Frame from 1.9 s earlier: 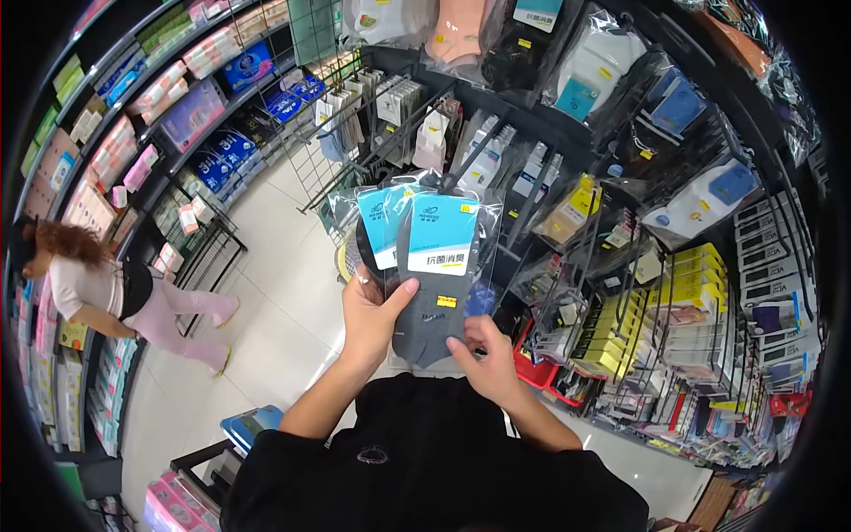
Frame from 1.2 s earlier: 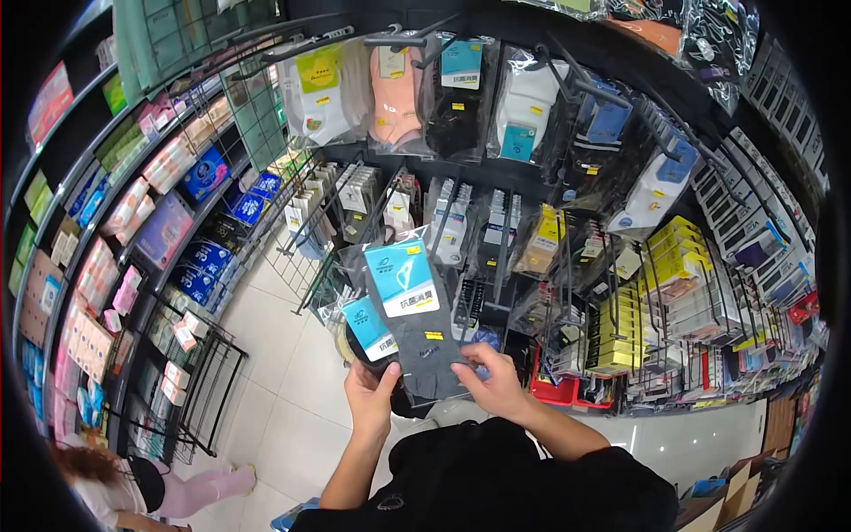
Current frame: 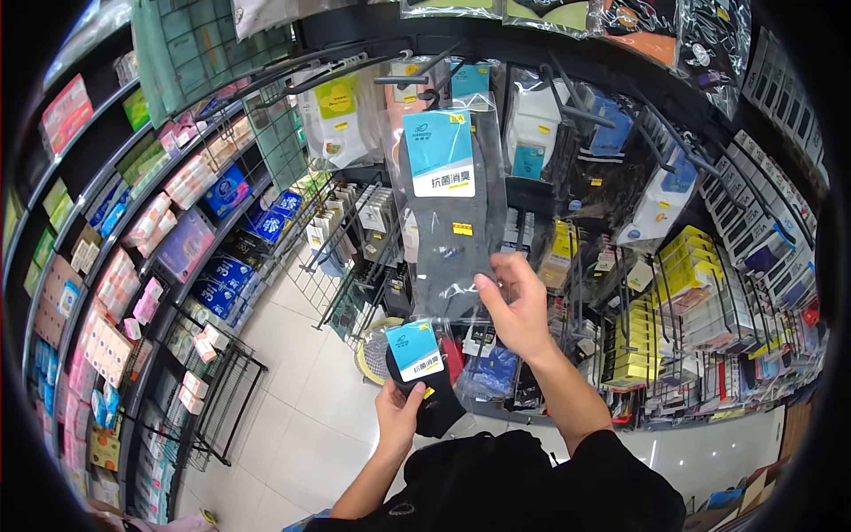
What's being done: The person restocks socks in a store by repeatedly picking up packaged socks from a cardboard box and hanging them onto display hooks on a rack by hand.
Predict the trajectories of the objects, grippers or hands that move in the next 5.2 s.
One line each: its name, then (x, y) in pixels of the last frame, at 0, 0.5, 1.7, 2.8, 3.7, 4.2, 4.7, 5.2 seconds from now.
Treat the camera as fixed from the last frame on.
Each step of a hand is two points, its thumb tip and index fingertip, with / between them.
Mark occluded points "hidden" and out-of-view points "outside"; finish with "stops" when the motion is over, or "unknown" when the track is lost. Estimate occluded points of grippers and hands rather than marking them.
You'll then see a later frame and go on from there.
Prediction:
grey sock pack with teal label: (448, 210) (427, 177) (427, 177) (427, 177) (427, 177) (427, 177) hidden hidden
black sock pack with teal label: (423, 376) (353, 339) (425, 207) (462, 132) (462, 151) (443, 157) (458, 124) hidden
left hand: (422, 384)/(416, 370) (347, 349)/(339, 335) (406, 199)/(392, 187) (446, 120)/(441, 128) (437, 126)/(432, 127) (415, 129)/(410, 128) (437, 110)/(422, 104) (603, 464)/(608, 453)
right hand: (477, 282)/(486, 267) (517, 322)/(528, 296) (527, 380)/(533, 362) (566, 390)/(574, 376) (590, 421)/(596, 410) (574, 422)/(577, 413) (583, 419)/(586, 412) (634, 494)/(633, 494)

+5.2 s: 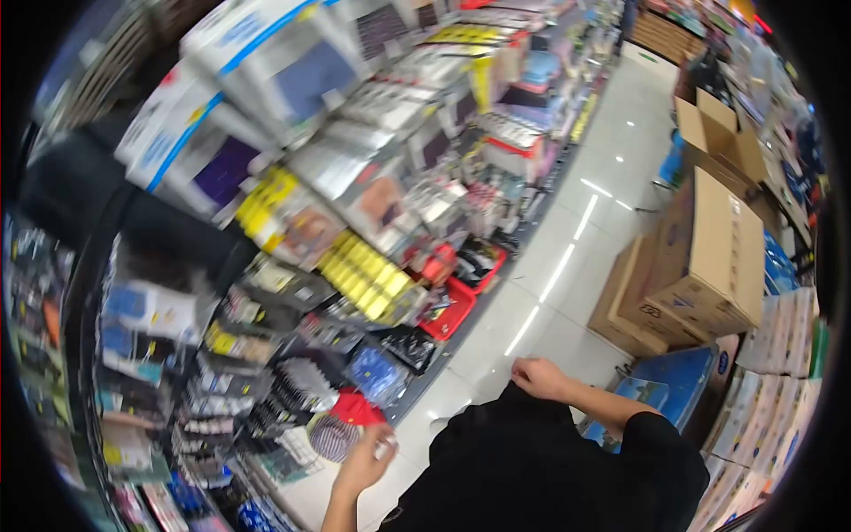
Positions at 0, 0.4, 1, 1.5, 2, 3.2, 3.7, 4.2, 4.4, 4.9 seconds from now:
grey sock pack with teal label: hidden hidden hidden hidden hidden (708, 186) (711, 184) (708, 187) (714, 181) (745, 132)
left hand: (387, 451)/(383, 439) (469, 439)/(471, 430) (496, 284)/(494, 287) (516, 224)/(512, 228) (558, 166)/(553, 168) (710, 182)/(707, 183) (712, 181)/(711, 180) (710, 185)/(709, 185) (714, 178)/(716, 179) (742, 126)/(746, 128)
right hand: (515, 379)/(518, 375) (603, 453)/(599, 453) (622, 339)/(617, 341) (654, 222)/(656, 226) (680, 138)/(683, 145) (711, 169)/(713, 169) (714, 170)/(715, 169) stops

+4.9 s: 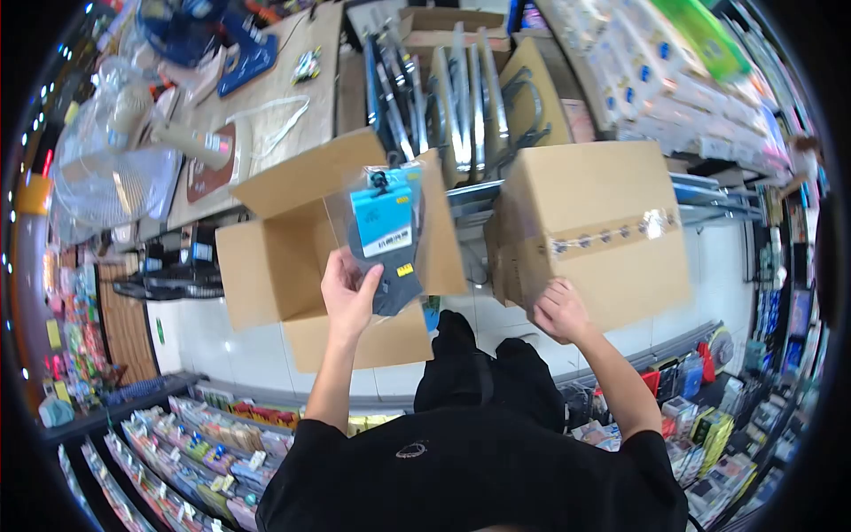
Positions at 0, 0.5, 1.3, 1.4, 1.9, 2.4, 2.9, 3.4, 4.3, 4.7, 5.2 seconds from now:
grey sock pack with teal label: (388, 249) (704, 367) (782, 336) (788, 331) (787, 343) (810, 341) (814, 340) hidden hidden hidden hidden
black sock pack with teal label: (380, 186) (727, 336) hidden hidden hidden hidden (815, 330) (811, 346) hidden hidden hidden
black sock pack with teal label: (404, 174) (721, 321) hidden hidden hidden hidden hidden hidden (810, 354) hidden hidden
left hand: (379, 266)/(361, 246) (674, 364)/(681, 345) (758, 325)/(765, 313) (764, 318)/(770, 309) (782, 331)/(787, 324) (803, 333)/(806, 325) (811, 325)/(813, 323) (810, 337)/(811, 334) (811, 343)/(812, 344) unknown
right hand: (541, 304)/(545, 304) (753, 372)/(771, 362) (795, 342)/(795, 341) (800, 339)/(800, 338) (802, 358)/(803, 361) (806, 346)/(806, 354) (810, 345)/(809, 349) unknown

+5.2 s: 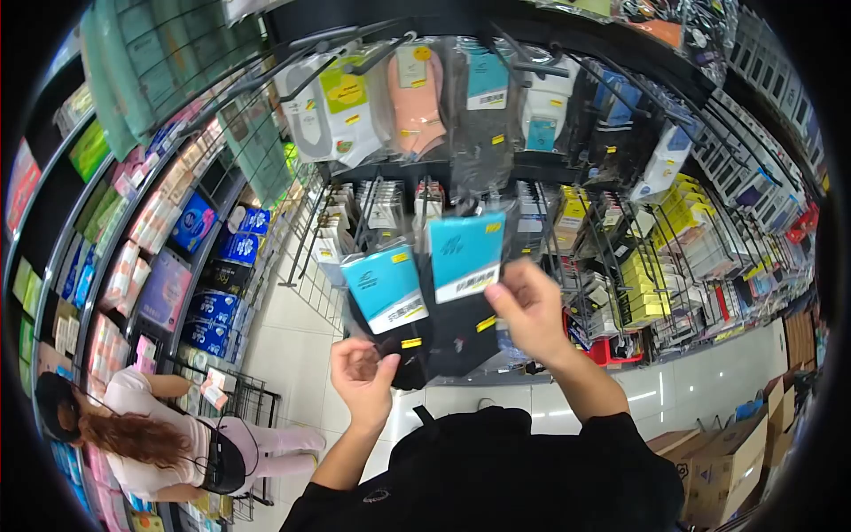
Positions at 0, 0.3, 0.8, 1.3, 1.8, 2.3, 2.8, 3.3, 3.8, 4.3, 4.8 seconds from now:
black sock pack with teal label: (467, 290) (526, 210) (506, 163) (498, 108) (498, 108) hidden hidden hidden hidden hidden hidden
black sock pack with teal label: (394, 317) (395, 325) (398, 331) (465, 255) (494, 196) (479, 139) (456, 108) (456, 108) hidden hidden hidden
left hand: (396, 356)/(365, 344) (389, 354)/(364, 346) (392, 358)/(366, 350) (442, 298)/(416, 281) (482, 227)/(458, 206) (483, 145)/(466, 129) (526, 191)/(500, 160) (629, 378)/(633, 385) (695, 397)/(689, 411) (757, 398)/(752, 406) (774, 356)/(772, 357)
right hand: (486, 292)/(494, 287) (549, 211)/(552, 208) (524, 148)/(527, 154) (548, 207)/(563, 183) (580, 283)/(588, 267) (612, 311)/(619, 298) (620, 339)/(627, 327) (598, 423)/(619, 391) (681, 429)/(703, 411) (741, 439)/(745, 438) (764, 425)/(766, 426)

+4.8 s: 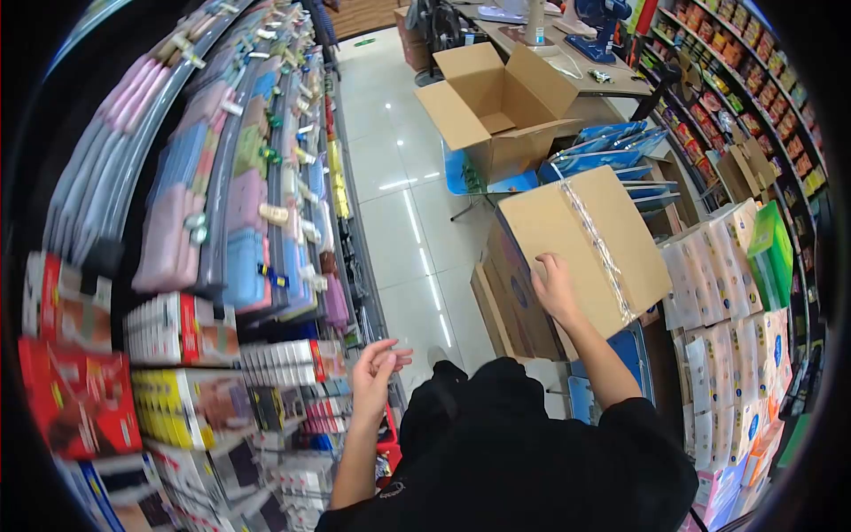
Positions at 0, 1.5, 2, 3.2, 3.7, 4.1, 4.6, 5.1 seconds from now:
dark grey sock pack with teal label: hidden (513, 158) (521, 128) (399, 338) (476, 505) outside outside hidden
left hand: (393, 353)/(395, 339) (510, 153)/(505, 146) (518, 125)/(515, 123) (393, 359)/(385, 363) (478, 515)/(465, 511) outside outside unknown
right hand: (537, 274)/(540, 260) (531, 184)/(536, 181) (531, 181)/(535, 176) (515, 182)/(518, 175) (446, 479)/(431, 480) outside unknown

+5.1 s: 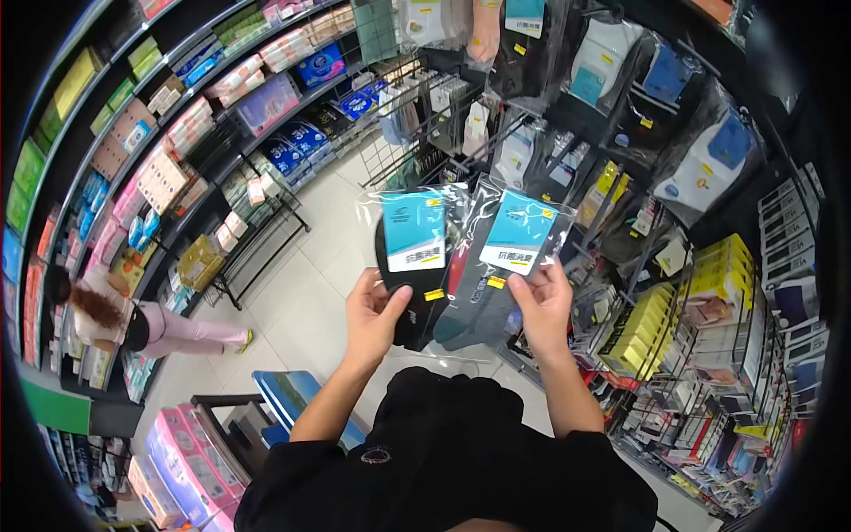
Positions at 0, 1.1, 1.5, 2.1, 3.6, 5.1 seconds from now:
dark grey sock pack with teal label: (503, 266) (462, 63) (470, 65) (520, 40) hidden hidden
black sock pack with teal label: (415, 266) (366, 183) (362, 154) (403, 78) (464, 52) (570, 75)
left hand: (409, 289)/(400, 271) (360, 198)/(358, 192) (355, 173)/(351, 166) (397, 99)/(395, 91) (455, 57)/(459, 49) (528, 425)/(548, 407)
right hand: (512, 278)/(523, 268) (476, 61)/(488, 67) (483, 60)/(495, 67) (531, 42)/(541, 49) (523, 218)/(534, 208) (560, 494)/(562, 492)

